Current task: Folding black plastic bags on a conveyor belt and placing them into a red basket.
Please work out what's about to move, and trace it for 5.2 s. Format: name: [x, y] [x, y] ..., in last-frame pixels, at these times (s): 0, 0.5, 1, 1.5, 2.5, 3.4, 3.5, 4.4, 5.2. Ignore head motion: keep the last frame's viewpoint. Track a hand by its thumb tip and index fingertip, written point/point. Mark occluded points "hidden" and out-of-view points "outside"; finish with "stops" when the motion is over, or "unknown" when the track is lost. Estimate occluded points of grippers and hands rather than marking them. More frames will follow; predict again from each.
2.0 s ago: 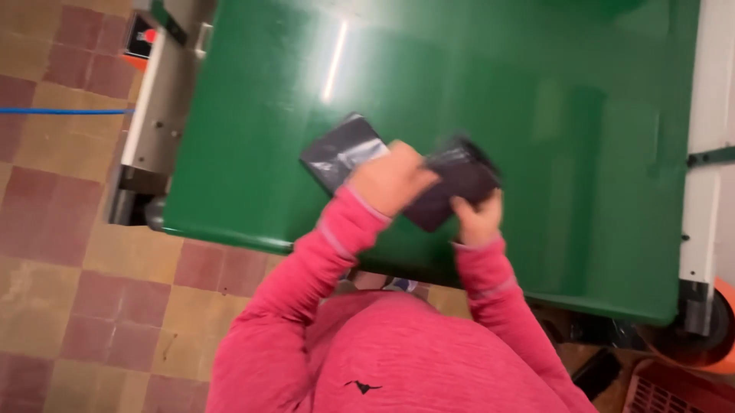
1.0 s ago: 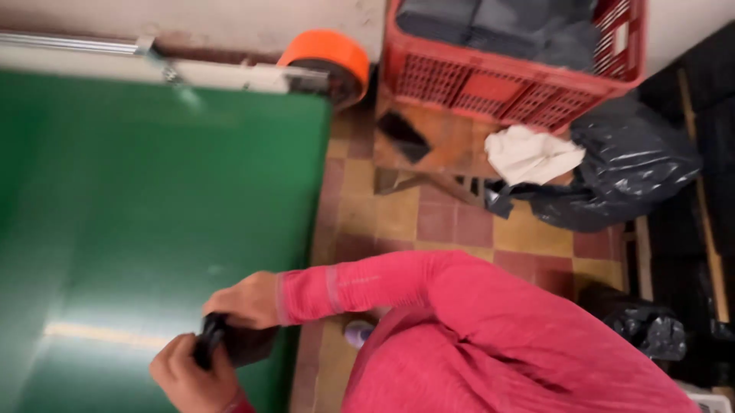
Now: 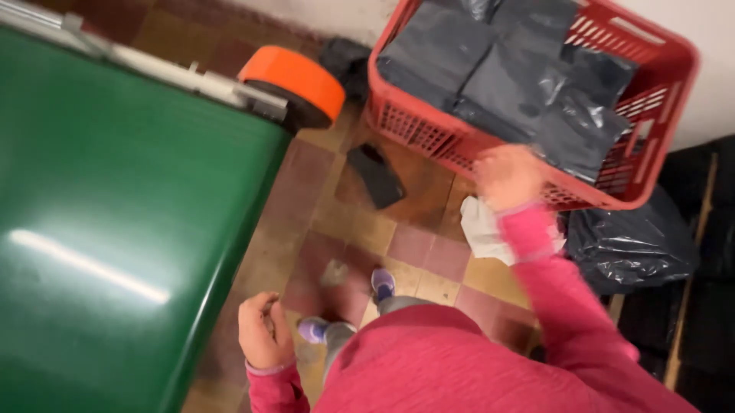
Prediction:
black plastic bag: hidden hidden hidden outside [6, 393] [79, 364] [79, 379] [66, 357] [127, 362]
left hand: [277, 305]/[273, 297] [204, 361]/[193, 355] [197, 331]/[168, 327] [228, 326]/[187, 317] outside outside/[23, 384] outside/[51, 379] outside [72, 398]/[63, 412]
right hand: [493, 161]/[501, 154] [355, 177]/[382, 145] [316, 236]/[318, 191] [269, 286]/[253, 258] [261, 337]/[217, 306] [35, 292]/[13, 292] [39, 317]/[21, 322] [158, 366]/[124, 371] [204, 330]/[198, 317]

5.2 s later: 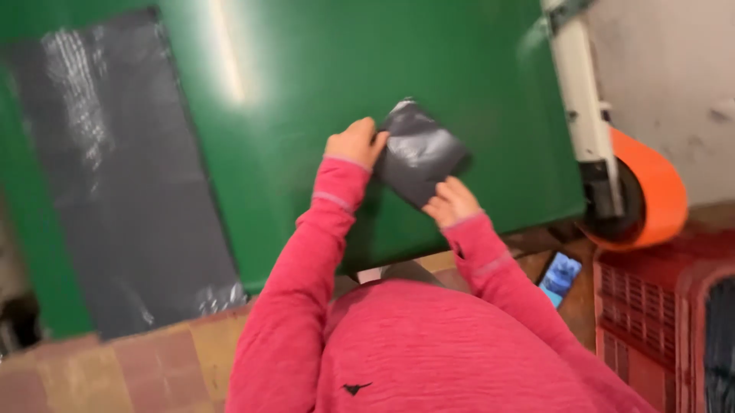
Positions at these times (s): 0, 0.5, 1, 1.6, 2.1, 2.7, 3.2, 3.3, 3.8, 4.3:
black plastic bag: [419, 154] [465, 159] [465, 159] [465, 159] [465, 159] [465, 159] [465, 159] [465, 159] [465, 159] hidden
black plastic bag: [121, 178] [142, 187] [135, 228] [215, 153] [193, 166] [191, 193] [274, 200] [282, 203] [311, 225] [488, 145]
left hand: [386, 137]/[368, 138] [214, 321]/[179, 291] [93, 315]/[87, 308] [124, 100]/[112, 96] [70, 150]/[136, 135] [164, 246]/[154, 239] [223, 182]/[238, 197] [233, 188]/[236, 196] [279, 223]/[262, 222] [469, 114]/[451, 115]
right hand: [445, 188]/[441, 175] [266, 305]/[234, 296] [278, 272]/[274, 263] [235, 86]/[235, 67] [237, 151]/[224, 146] [252, 226]/[236, 214] [293, 236]/[287, 223] [306, 227]/[302, 215] [345, 232]/[349, 222] [512, 152]/[553, 137]

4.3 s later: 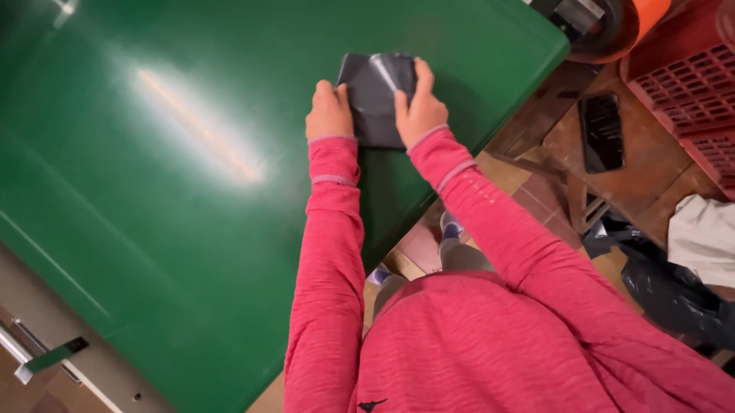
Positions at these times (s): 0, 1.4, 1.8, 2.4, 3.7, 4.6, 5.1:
black plastic bag: [378, 99] outside hidden hidden hidden hidden hidden
black plastic bag: hidden hidden hidden [154, 62] [274, 152] [298, 151] [290, 136]
left hand: [343, 85]/[330, 94] [564, 164]/[570, 142] [492, 231]/[489, 217] [344, 307]/[321, 287] [194, 178]/[210, 182] [192, 164]/[234, 134] [258, 208]/[218, 198]
right hand: [399, 92]/[421, 58] outside unknown

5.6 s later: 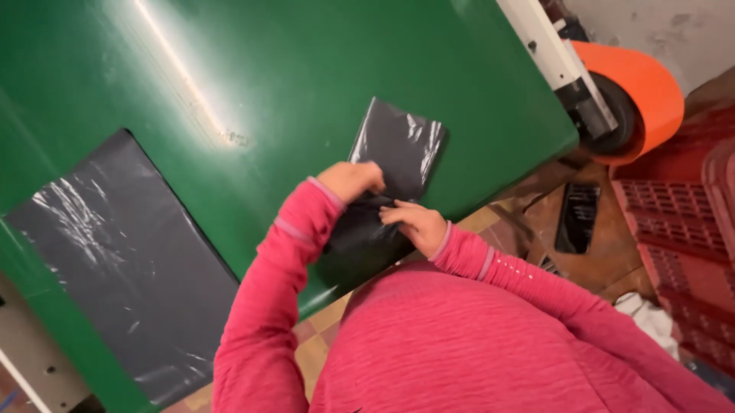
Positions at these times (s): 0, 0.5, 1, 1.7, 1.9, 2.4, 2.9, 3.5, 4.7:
black plastic bag: [388, 172] [374, 183] [458, 170] stops
black plastic bag: [121, 270] [121, 270] outside [57, 338] [109, 262] [59, 198] [29, 236] [65, 339] [382, 286]
left hand: [374, 184]/[375, 188] [325, 199]/[304, 202] [243, 402]/[209, 385] [24, 335]/[119, 325] [29, 265]/[108, 253] [84, 222]/[72, 223] [56, 253]/[118, 233] [178, 333]/[177, 329] [354, 218]/[338, 221]
right hand: [398, 223]/[387, 216] [406, 206]/[403, 199] [287, 383]/[255, 388] [229, 267]/[217, 263] [197, 192]/[194, 187] [169, 146]/[168, 125] [188, 228]/[173, 226] [200, 335]/[170, 326] [420, 222]/[453, 202]

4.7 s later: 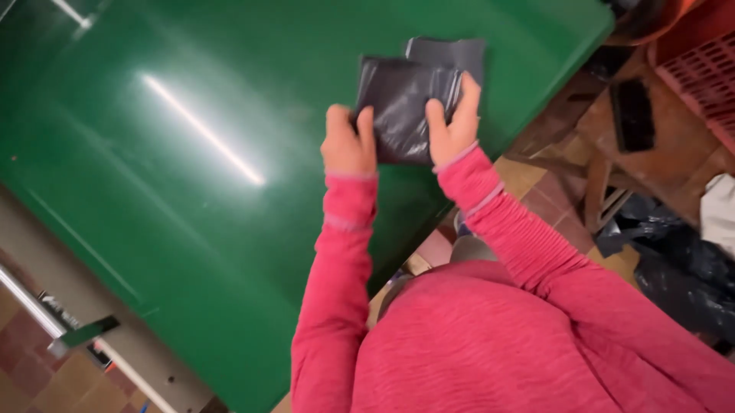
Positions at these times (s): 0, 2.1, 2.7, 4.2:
black plastic bag: hidden hidden outside [476, 92]
left hand: [365, 111]/[351, 120] [501, 164]/[485, 154] [522, 212]/[512, 189] [376, 93]/[366, 96]
right hand: [429, 103]/[455, 72] outside [528, 189]/[520, 141] outside

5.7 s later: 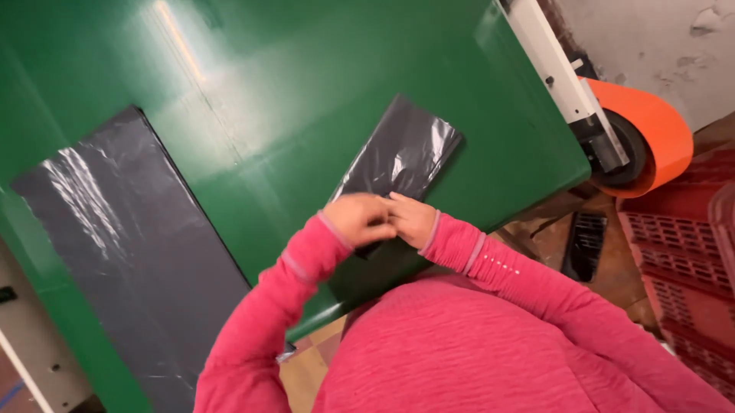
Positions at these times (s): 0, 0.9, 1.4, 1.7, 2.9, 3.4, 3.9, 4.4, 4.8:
black plastic bag: [397, 166] [435, 156] [435, 156] [435, 156] [435, 156] [435, 156] [435, 156] [435, 156] hidden
black plastic bag: [138, 264] [138, 264] [141, 264] [139, 277] [167, 250] [168, 253] [265, 238] [277, 233] [425, 114]
left hand: [388, 229]/[378, 222] [317, 292]/[292, 274] outside/[120, 404] [41, 379]/[37, 374] [27, 257]/[93, 233] [121, 316]/[111, 311] [197, 233]/[215, 244] [235, 235]/[216, 238] [392, 94]/[374, 101]
right hand: [391, 228]/[372, 214] [354, 300]/[349, 277] [252, 358]/[236, 356] [239, 291]/[236, 285] [197, 250]/[184, 250] [200, 287]/[181, 279] [278, 265]/[277, 261] [299, 246]/[307, 237] [447, 114]/[478, 97]

